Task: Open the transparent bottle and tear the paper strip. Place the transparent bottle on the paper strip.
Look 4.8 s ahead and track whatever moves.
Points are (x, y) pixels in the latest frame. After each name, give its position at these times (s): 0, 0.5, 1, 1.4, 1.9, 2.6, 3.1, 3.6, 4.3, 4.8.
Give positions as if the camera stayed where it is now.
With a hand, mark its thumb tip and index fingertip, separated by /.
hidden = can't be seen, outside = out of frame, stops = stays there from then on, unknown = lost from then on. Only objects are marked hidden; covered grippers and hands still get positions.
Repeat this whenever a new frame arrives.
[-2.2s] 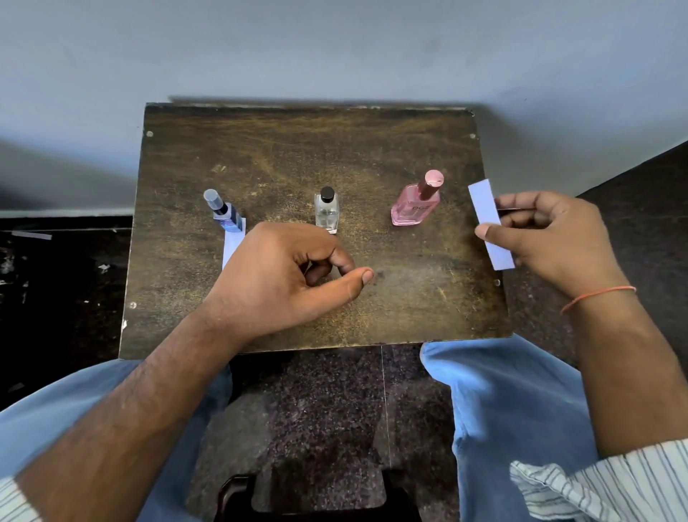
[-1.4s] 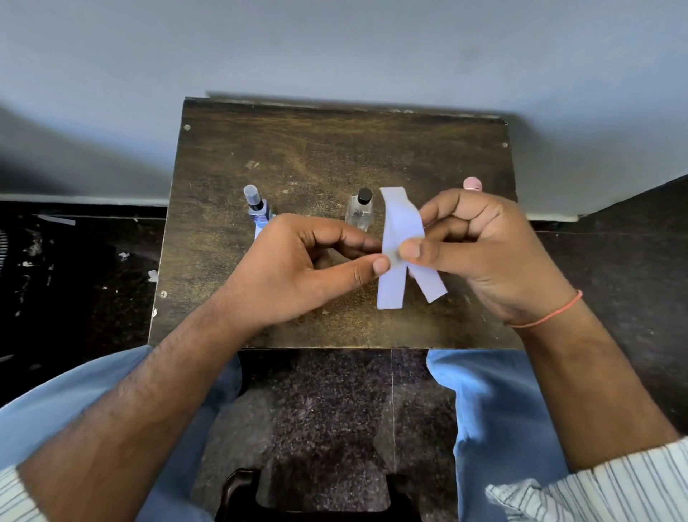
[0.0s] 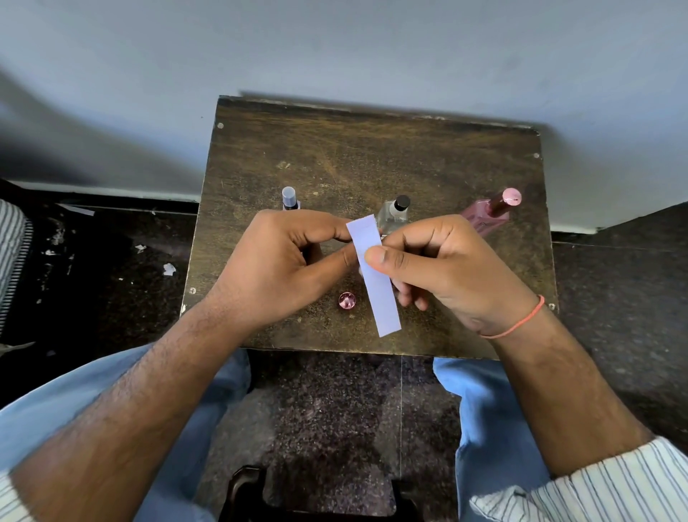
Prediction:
stack of white paper strips: (374, 274) (383, 288) (381, 268) (361, 245) (362, 244) (386, 250) (519, 270) (537, 277) (530, 278) (530, 277)
white paper strip: hidden hidden hidden (401, 270) (390, 268) (397, 306) (424, 300) (433, 302) (403, 302) (396, 299)
left hand: (361, 241)/(374, 237) (353, 241)/(378, 225) (350, 242)/(356, 256) (355, 230)/(347, 250) (351, 226)/(357, 242) (376, 239)/(378, 244) (406, 287)/(418, 252) (419, 290)/(430, 261) (405, 286)/(412, 256) (397, 293)/(401, 259)
right hand: (369, 250)/(378, 276) (370, 248)/(377, 286) (390, 252)/(377, 275) (399, 234)/(385, 260) (383, 238)/(395, 272) (394, 225)/(398, 231) (517, 231)/(518, 240) (537, 253)/(538, 262) (535, 255)/(543, 264) (481, 212)/(486, 206)

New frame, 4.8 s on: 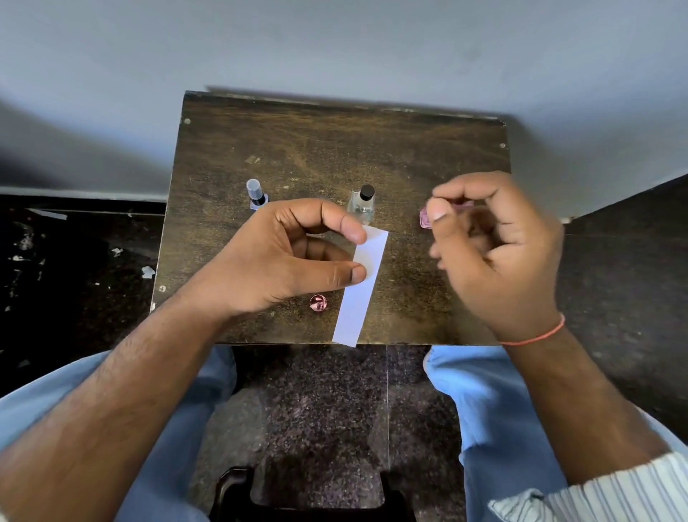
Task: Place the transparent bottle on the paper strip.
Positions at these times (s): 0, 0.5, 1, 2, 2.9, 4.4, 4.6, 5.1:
clear glass perfume bottle: (361, 208) (361, 208) (382, 189) (407, 222) (404, 229) (407, 229) stops
white paper strip: (360, 286) (333, 276) (332, 260) (346, 242) (348, 249) stops
left hand: (361, 280)/(363, 246) (333, 270)/(347, 234) (328, 264)/(343, 215) (342, 252)/(329, 164) (347, 248)/(342, 205) (344, 245)/(333, 196) stops
right hand: (440, 198)/(444, 192) (360, 228)/(372, 190) (390, 190)/(365, 189) (426, 157)/(383, 231) (368, 205)/(398, 256) (369, 203)/(396, 258) stops

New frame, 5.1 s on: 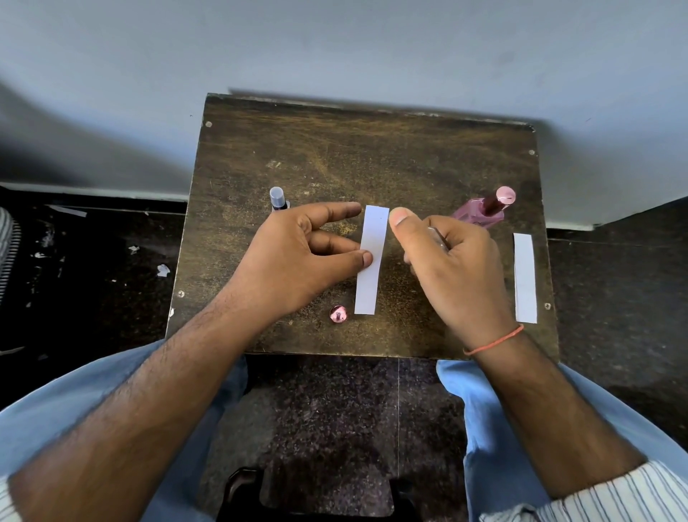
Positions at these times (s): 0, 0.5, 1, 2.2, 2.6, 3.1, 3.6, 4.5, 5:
clear glass perfume bottle: (437, 238) (425, 245) (414, 246) (403, 239) (405, 238) (410, 255) (423, 260) (398, 237) (384, 214)
shiny pink bottle cap: (339, 314) (339, 314) (339, 314) (339, 314) (343, 306) (382, 230) (402, 240) (393, 205) (392, 194)
left hand: (367, 256)/(356, 205) (371, 261)/(360, 210) (353, 258)/(349, 241) (330, 337)/(346, 282) (342, 318)/(355, 298) (385, 244)/(378, 227) (398, 254)/(400, 224) (368, 253)/(376, 233) (369, 308)/(371, 237)
right hand: (401, 212)/(426, 269) (385, 250)/(391, 256) (382, 253)/(399, 266) (379, 250)/(402, 269) (376, 248)/(398, 264) (368, 259)/(401, 272) (385, 259)/(409, 269) (394, 252)/(389, 230) (381, 227)/(389, 193)

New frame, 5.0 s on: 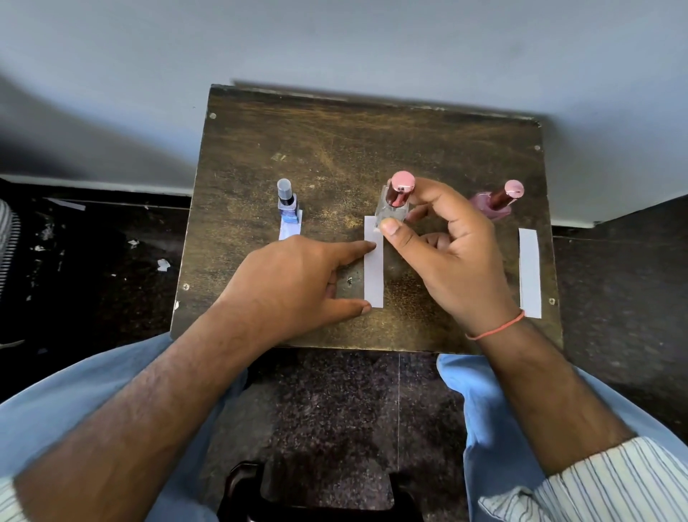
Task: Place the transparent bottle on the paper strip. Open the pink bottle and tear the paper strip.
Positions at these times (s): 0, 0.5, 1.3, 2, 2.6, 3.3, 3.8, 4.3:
left hand: (375, 302)/(376, 231) (370, 301)/(374, 234) (375, 285)/(372, 230) (375, 286)/(374, 230) (377, 277)/(376, 231) (413, 279)/(408, 258) (423, 273)/(421, 268) (423, 262)/(426, 264)
right hand: (388, 221)/(397, 186) (386, 223)/(390, 188) (385, 225)/(390, 191) (385, 227)/(389, 192) (382, 241)/(394, 185) (418, 244)/(418, 243) (505, 223)/(512, 219) (478, 223)/(484, 198)

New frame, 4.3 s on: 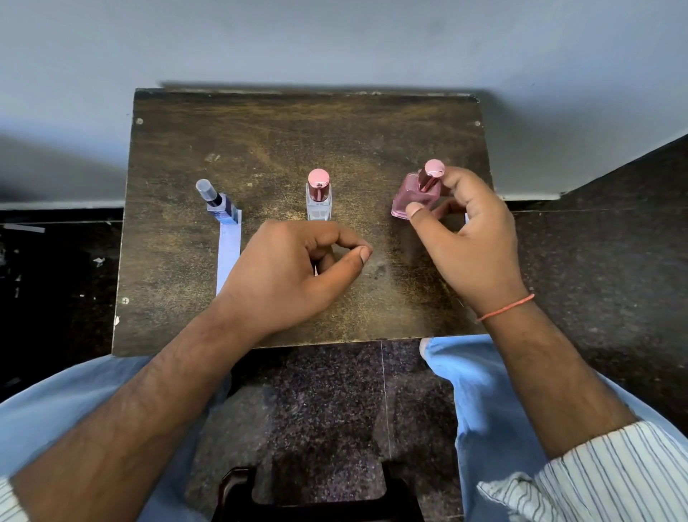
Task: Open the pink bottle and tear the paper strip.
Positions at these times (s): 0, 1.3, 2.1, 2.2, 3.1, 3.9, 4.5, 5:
pink perfume bottle: (415, 196) (305, 275) (340, 255) (349, 244) (403, 204) stops
shiny pink bottle cap: (431, 173) (282, 204) (285, 261) (283, 263) hidden hidden hidden hidden
stack of white paper strips: (463, 246) (463, 246) (463, 246) (463, 246) (463, 246) (478, 250) (499, 214) (428, 213)
left hand: (360, 249)/(365, 251) (285, 209)/(299, 193) (289, 277)/(291, 256) (286, 276)/(290, 255) (333, 276)/(324, 262) (376, 280)/(370, 264) (384, 275)/(378, 277) (374, 258)/(377, 239)
right hand: (415, 204)/(419, 178) (314, 273)/(309, 241) (348, 258)/(348, 228) (357, 250)/(356, 221) (411, 217)/(410, 184) (460, 243)/(498, 195) (485, 208)/(504, 179) (428, 208)/(451, 175)

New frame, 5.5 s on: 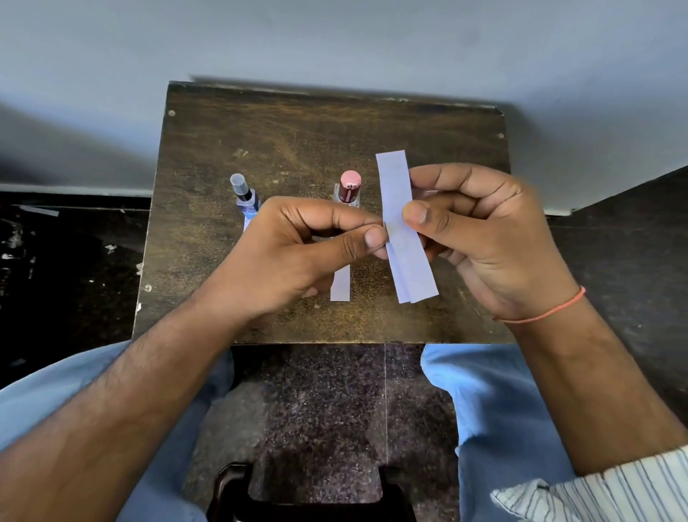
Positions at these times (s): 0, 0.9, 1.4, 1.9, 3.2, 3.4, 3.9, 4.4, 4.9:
stack of white paper strips: (405, 227) (367, 228) (372, 240) (372, 236) (422, 235) (485, 192) (505, 229) (505, 256) (503, 258)
white paper strip: hidden hidden hidden (357, 268) (379, 246) (378, 259) (377, 253) (385, 259) (385, 261)
left hand: (370, 231)/(382, 235) (359, 239)/(371, 239) (368, 250)/(364, 247) (360, 249)/(346, 249) (364, 267)/(376, 245) (371, 276)/(370, 269) (378, 265)/(395, 196) (387, 269)/(402, 196) (387, 271)/(402, 209)
right hand: (415, 207)/(407, 177) (385, 232)/(387, 178) (380, 240)/(382, 198) (381, 234)/(383, 197) (430, 201)/(441, 163) (497, 159)/(517, 138) (501, 202)/(514, 176) (494, 243)/(505, 214) (484, 242)/(502, 207)

